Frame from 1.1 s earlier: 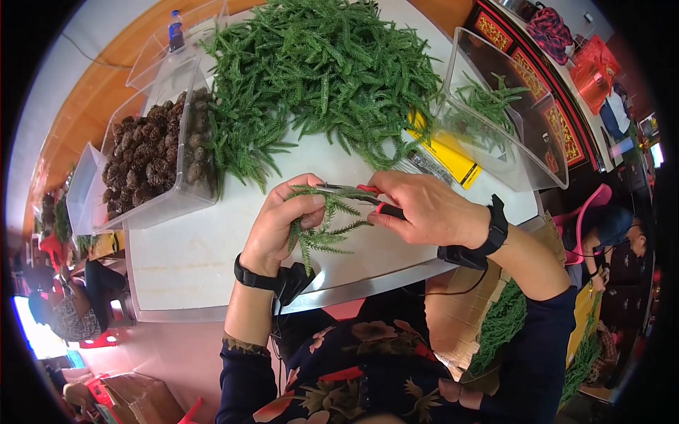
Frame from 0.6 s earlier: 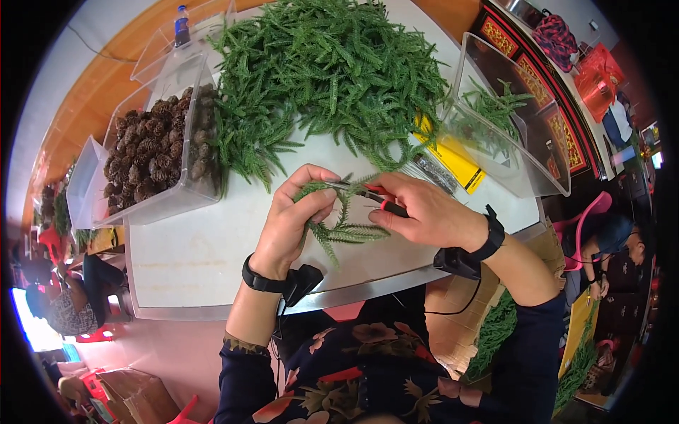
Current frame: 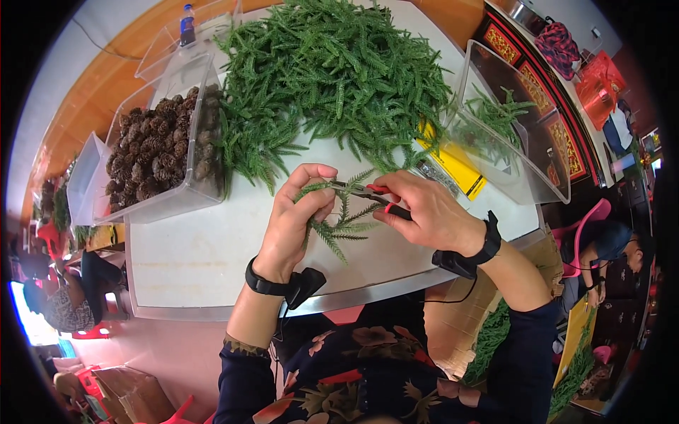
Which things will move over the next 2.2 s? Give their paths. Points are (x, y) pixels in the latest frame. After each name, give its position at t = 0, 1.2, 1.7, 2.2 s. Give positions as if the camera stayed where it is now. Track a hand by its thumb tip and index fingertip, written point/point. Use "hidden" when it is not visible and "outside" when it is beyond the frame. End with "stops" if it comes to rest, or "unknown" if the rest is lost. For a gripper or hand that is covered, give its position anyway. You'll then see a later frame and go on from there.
green pine sprig with small pine cone: (335, 212) (322, 185) (336, 199) (332, 200)
left hand: (326, 192)/(333, 174) (328, 191)/(300, 154) (317, 184)/(305, 151) (314, 185)/(309, 153)

